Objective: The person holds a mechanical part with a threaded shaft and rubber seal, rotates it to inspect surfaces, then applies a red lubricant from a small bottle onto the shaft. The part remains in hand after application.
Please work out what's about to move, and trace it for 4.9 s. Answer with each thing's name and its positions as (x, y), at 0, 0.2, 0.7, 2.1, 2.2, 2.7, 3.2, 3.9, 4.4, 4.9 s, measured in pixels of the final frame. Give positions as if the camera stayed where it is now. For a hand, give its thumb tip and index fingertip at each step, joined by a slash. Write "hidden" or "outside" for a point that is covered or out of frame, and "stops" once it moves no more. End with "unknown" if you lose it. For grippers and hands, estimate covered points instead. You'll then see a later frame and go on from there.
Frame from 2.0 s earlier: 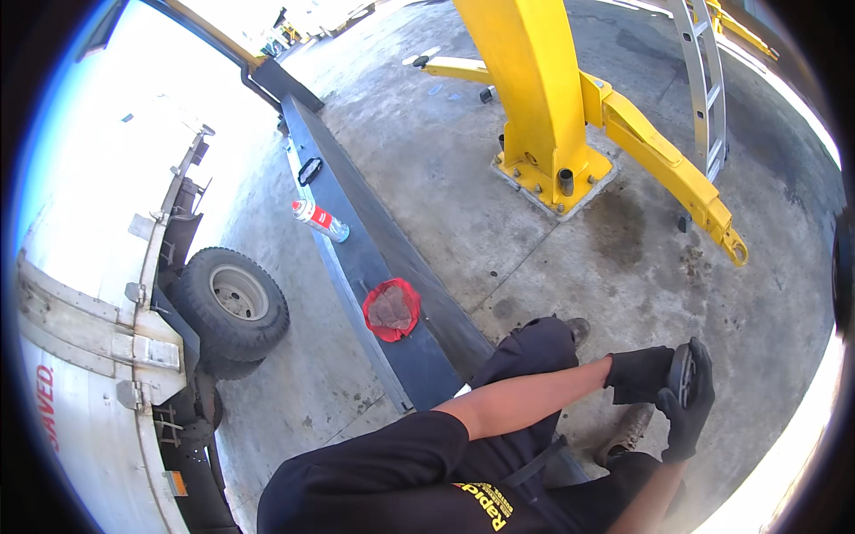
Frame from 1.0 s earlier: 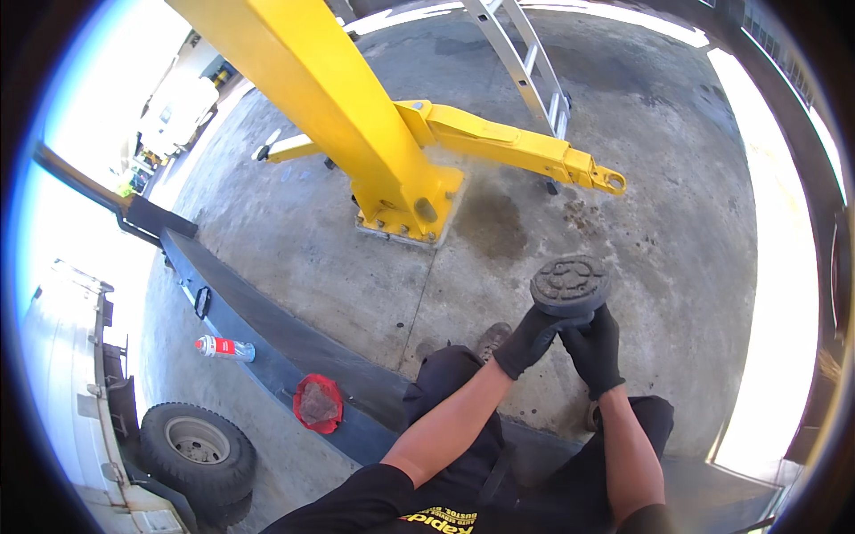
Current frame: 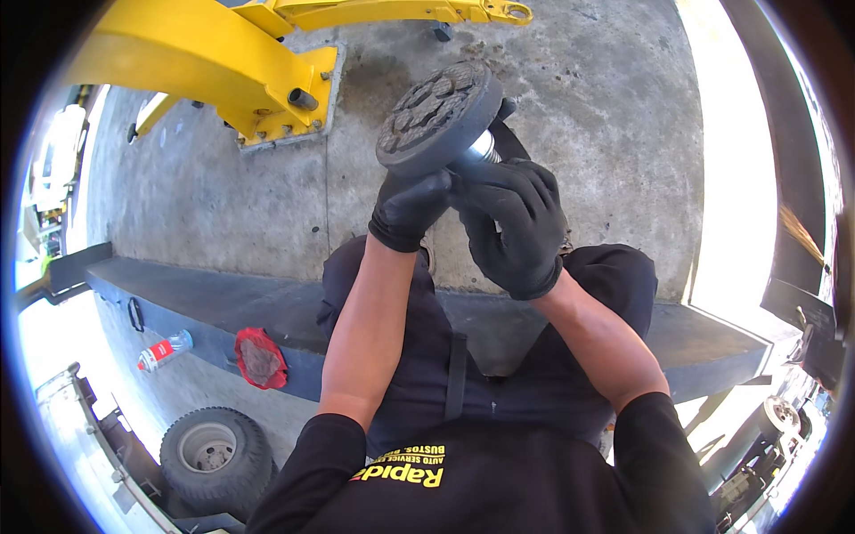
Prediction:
round rubber lift pad with threaded shaft: (444, 123) (452, 127) (421, 122) (451, 139) (450, 139) (450, 144) (453, 149) (459, 147) (475, 164) (469, 160)
dark sandpaper sheet: (508, 136) (515, 143) (491, 175) hidden hidden (459, 190) (465, 185) (515, 131) (510, 121) (449, 117)
left hand: (424, 177)/(462, 95) (362, 147)/(457, 89) (378, 126)/(412, 84) (423, 136)/(443, 116) (420, 138)/(442, 117) (409, 132)/(432, 117) (414, 133)/(434, 122) (435, 133)/(452, 118) (450, 146)/(453, 134) (446, 139)/(453, 135)
right hand: (461, 203)/(472, 190) (477, 191)/(496, 181) (508, 153)/(513, 139) (461, 182)/(468, 134) (461, 180)/(470, 131) (466, 197)/(469, 160) (485, 193)/(481, 166) (513, 124)/(497, 105) (512, 114)/(496, 109) (452, 177)/(467, 107)

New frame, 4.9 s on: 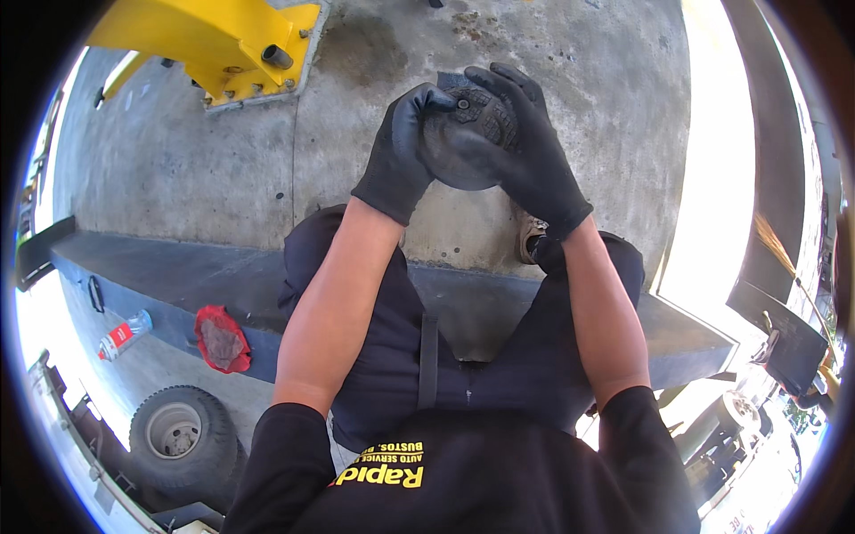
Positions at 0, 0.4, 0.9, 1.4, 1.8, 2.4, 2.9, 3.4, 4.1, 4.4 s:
round rubber lift pad with threaded shaft: (468, 131) (476, 123) (521, 98) (535, 105) (543, 112) (548, 107) (523, 108) (480, 109) (466, 111) (456, 117)
dark sandpaper sheet: (452, 81) (443, 105) (453, 116) (518, 60) (528, 79) (527, 66) (439, 55) (201, 319) (178, 323) (174, 330)
left hand: (442, 106)/(449, 102) (456, 103)/(470, 65) (439, 61)/(450, 67) (528, 99)/(513, 64) (538, 113)/(521, 75) (537, 121)/(523, 74) (531, 127)/(505, 75) (189, 350)/(184, 333) (184, 345)/(179, 342) (195, 335)/(191, 337)
right hand: (451, 148)/(477, 73) (461, 165)/(495, 72) (522, 101)/(522, 72) (548, 100)/(533, 90) (571, 94)/(546, 86) (579, 100)/(560, 85) (525, 124)/(523, 73) (494, 114)/(473, 63) (496, 88)/(455, 73) (484, 96)/(446, 86)

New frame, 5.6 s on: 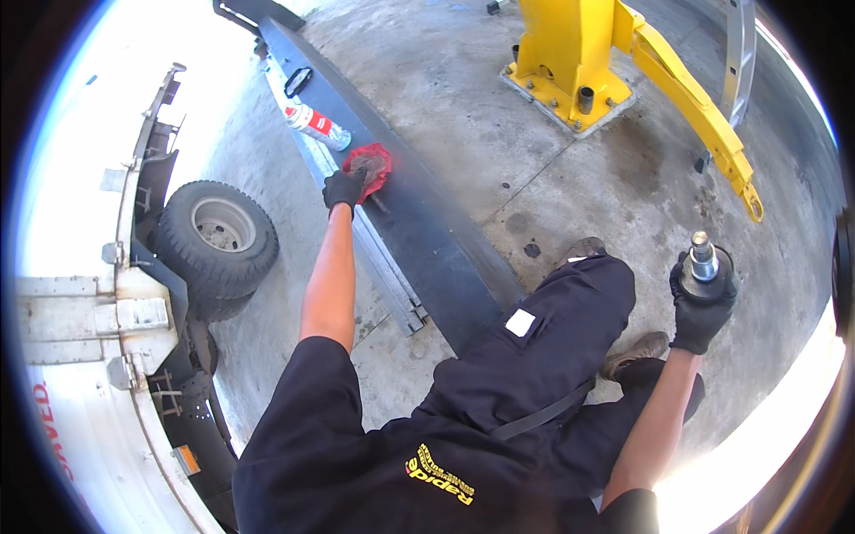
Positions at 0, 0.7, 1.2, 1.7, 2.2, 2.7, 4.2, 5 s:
round rubber lift pad with threaded shaft: (705, 267) (717, 278) (705, 280) (704, 284) (698, 287) (695, 286) (693, 286) (687, 286)
left hand: (359, 172)/(342, 179) (723, 284)/(730, 250) (705, 273)/(712, 275) (707, 267)/(713, 271) (697, 271)/(708, 267) (704, 262)/(709, 265) (689, 257)/(695, 269) (696, 247)/(704, 260)
right hand: (723, 272)/(712, 247) (743, 283)/(732, 264) (720, 292)/(726, 283) (711, 289)/(730, 276) (703, 289)/(725, 278) (730, 288)/(713, 274) (716, 279)/(721, 271) (704, 282)/(697, 275)

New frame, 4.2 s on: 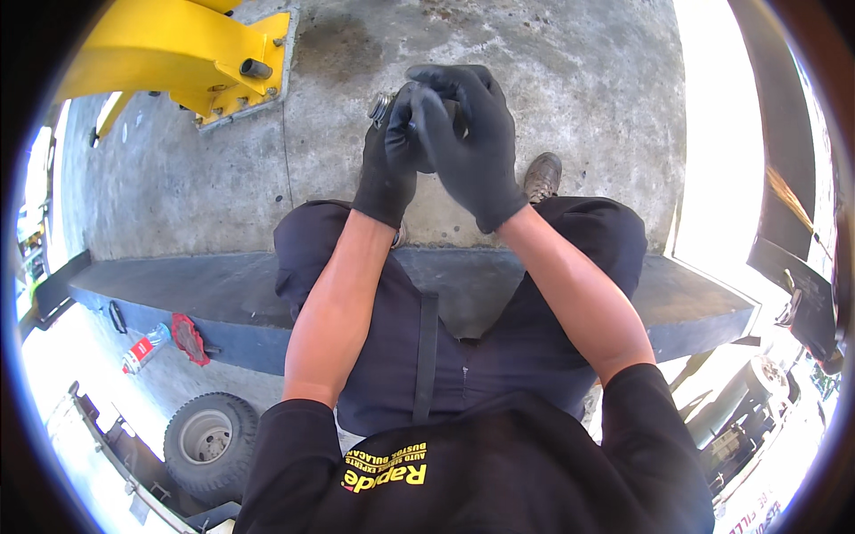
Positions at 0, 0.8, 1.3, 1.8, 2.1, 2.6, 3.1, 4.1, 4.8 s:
round rubber lift pad with threaded shaft: (427, 123) (430, 125) (413, 123) (406, 119) (416, 121) (416, 123) (411, 120) (456, 109) (452, 125)
left hand: (401, 98)/(426, 95) (379, 91)/(412, 83) (346, 94)/(387, 82) (344, 87)/(411, 71) (354, 85)/(413, 71) (365, 84)/(399, 77) (371, 85)/(399, 80) (441, 93)/(447, 93) (414, 99)/(424, 107)
right hand: (422, 94)/(429, 75) (442, 98)/(440, 95) (483, 61)/(463, 75) (443, 89)/(432, 67) (458, 75)/(416, 100) (441, 96)/(458, 61) (424, 128)/(454, 53) (467, 102)/(464, 74) (444, 141)/(446, 86)

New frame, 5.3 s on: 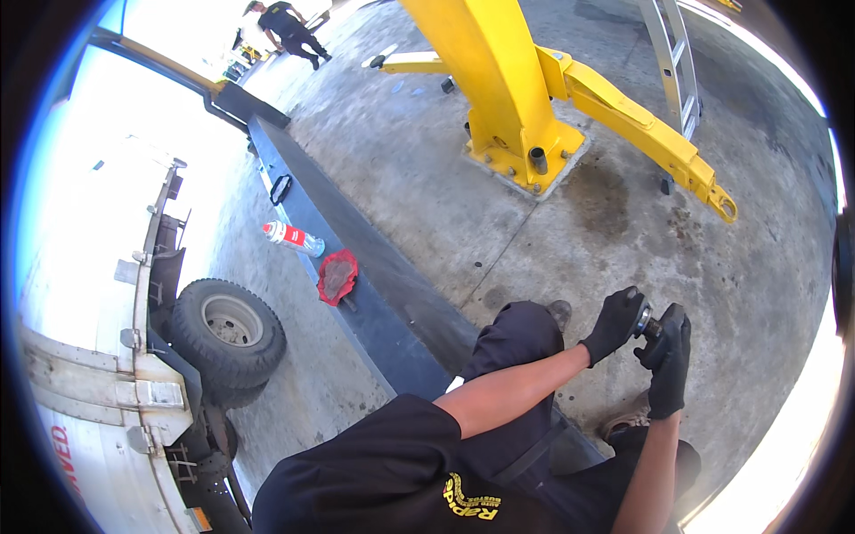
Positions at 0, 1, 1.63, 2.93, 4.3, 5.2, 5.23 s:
round rubber lift pad with threaded shaft: (656, 331) (635, 401) hidden hidden hidden hidden hidden
left hand: (638, 293)/(639, 309) (591, 366)/(594, 380) unknown
right hand: (654, 335)/(675, 305) (633, 391)/(655, 333) unknown

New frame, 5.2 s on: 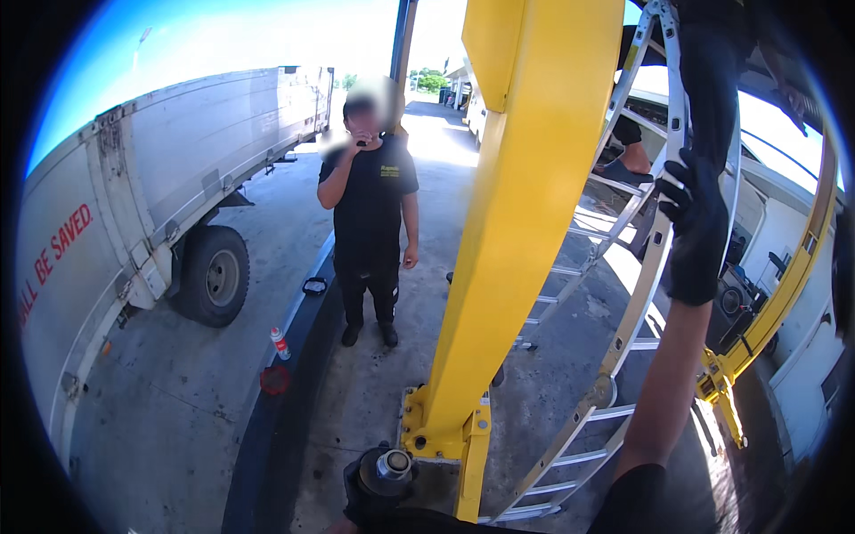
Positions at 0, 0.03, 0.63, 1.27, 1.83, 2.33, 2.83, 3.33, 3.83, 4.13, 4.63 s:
round rubber lift pad with threaded shaft: (386, 473) (388, 473) (373, 465) (357, 472) (355, 471) (352, 475) (362, 477) (364, 475) (365, 475) (370, 477) (376, 480)
dark lubricant bottle with red nozzle: hidden hidden outside (676, 101) (423, 444) (393, 447) (396, 437) (400, 431) (402, 433) (421, 435) (505, 448)
left hand: (400, 468)/(406, 446) (400, 470)/(406, 448) (398, 452)/(394, 433) (378, 478)/(363, 459) (371, 494)/(341, 440) (374, 501)/(348, 442) (380, 502)/(358, 442) (379, 500)/(358, 440) (379, 501)/(360, 440) (380, 496)/(360, 442) (386, 477)/(375, 452)
right hand: (703, 176)/(682, 155) (714, 155)/(697, 134) (708, 8)/(705, 4) (660, 153)/(657, 138) (436, 440)/(448, 413) (389, 460)/(403, 421) (382, 451)/(394, 424) (386, 444)/(396, 419) (396, 437)/(407, 418) (416, 434)/(422, 419) (524, 450)/(507, 433)

